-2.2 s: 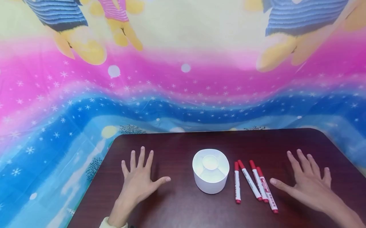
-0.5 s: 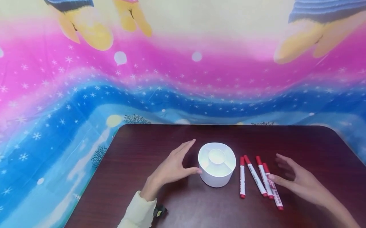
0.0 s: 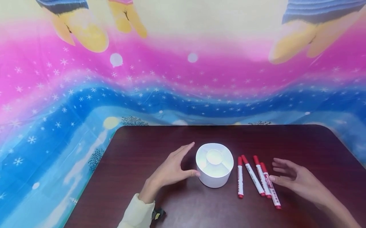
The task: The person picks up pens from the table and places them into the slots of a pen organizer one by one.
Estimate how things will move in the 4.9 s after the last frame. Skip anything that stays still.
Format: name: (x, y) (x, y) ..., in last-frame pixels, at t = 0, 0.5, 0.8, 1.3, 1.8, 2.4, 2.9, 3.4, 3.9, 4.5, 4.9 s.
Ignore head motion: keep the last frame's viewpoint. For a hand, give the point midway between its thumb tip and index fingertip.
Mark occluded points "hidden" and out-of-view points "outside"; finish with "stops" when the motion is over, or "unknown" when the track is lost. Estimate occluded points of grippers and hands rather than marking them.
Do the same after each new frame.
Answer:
white marker with red cap: (271, 186) (271, 186) (271, 186) (270, 185) (274, 184) (264, 169) (251, 155) (243, 148) (243, 144) (239, 144) (237, 146)
left hand: (200, 158) (201, 160) (202, 161) (205, 162) stops
right hand: (275, 169) (275, 171) (272, 174) (268, 176) (273, 174) (264, 159) (253, 146) (246, 141) (247, 137) (243, 138) (241, 139)

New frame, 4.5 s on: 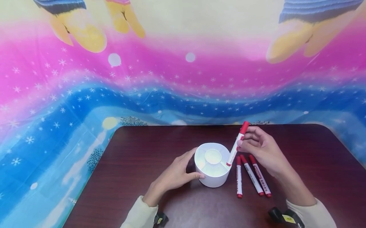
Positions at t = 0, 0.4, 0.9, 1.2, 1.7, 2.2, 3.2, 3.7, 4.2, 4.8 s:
white marker with red cap: (237, 144) (236, 145) (235, 148) (234, 148) (233, 150) (231, 152) (216, 148) (209, 146) (206, 146) (205, 146)
right hand: (241, 138) (240, 139) (239, 139) (238, 140) (237, 142) (234, 145) (232, 146) (238, 142) (238, 144) (253, 151)

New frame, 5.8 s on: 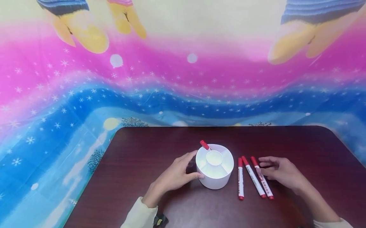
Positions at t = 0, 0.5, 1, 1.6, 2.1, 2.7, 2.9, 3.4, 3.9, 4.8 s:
white marker with red cap: (262, 177) (262, 177) (263, 171) (249, 155) (239, 145) (237, 146) (236, 146) (236, 148) (235, 150) (234, 152)
right hand: (261, 165) (260, 170) (265, 163) (251, 148) (241, 138) (240, 138) (239, 140) (239, 141) (239, 142) (239, 144)

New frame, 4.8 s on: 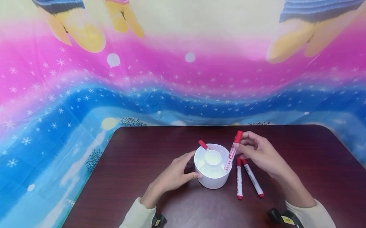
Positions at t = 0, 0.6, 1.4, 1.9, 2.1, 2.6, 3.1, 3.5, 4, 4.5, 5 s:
white marker with red cap: (205, 146) (205, 146) (205, 146) (199, 151) (197, 156) (200, 166) stops
white marker with red cap: (233, 151) (232, 153) (226, 157) (220, 149) (214, 146) (204, 147) stops
right hand: (237, 143) (236, 147) (235, 146) (241, 144) (244, 146) (252, 152) (253, 160) (252, 162) (249, 166) (249, 170) (251, 167)

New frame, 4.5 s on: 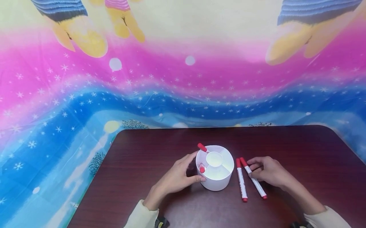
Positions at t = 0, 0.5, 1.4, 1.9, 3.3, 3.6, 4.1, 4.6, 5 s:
white marker with red cap: (253, 178) (255, 176) (251, 160) (245, 152) (238, 146) (239, 146) (238, 147) (237, 148) (236, 150)
right hand: (251, 171) (253, 168) (250, 152) (246, 143) (242, 139) (242, 139) (242, 139) stops

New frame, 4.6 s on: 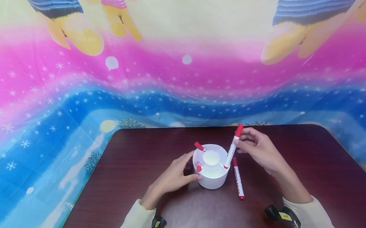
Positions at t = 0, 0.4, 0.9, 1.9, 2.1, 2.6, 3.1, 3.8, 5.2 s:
white marker with red cap: (199, 167) (199, 167) (199, 167) (199, 167) (199, 167) (203, 171) (216, 175) (219, 174) (219, 174)
white marker with red cap: (201, 148) (201, 148) (201, 148) (201, 148) (201, 148) (197, 152) (198, 163) (199, 167) (199, 167)
white marker with red cap: (233, 146) (232, 148) (231, 150) (223, 155) (222, 154) (217, 148) (204, 146) (202, 148) (202, 148)
right hand: (237, 137) (236, 140) (235, 142) (231, 145) (232, 144) (234, 143) (238, 142) (242, 161) (239, 171)

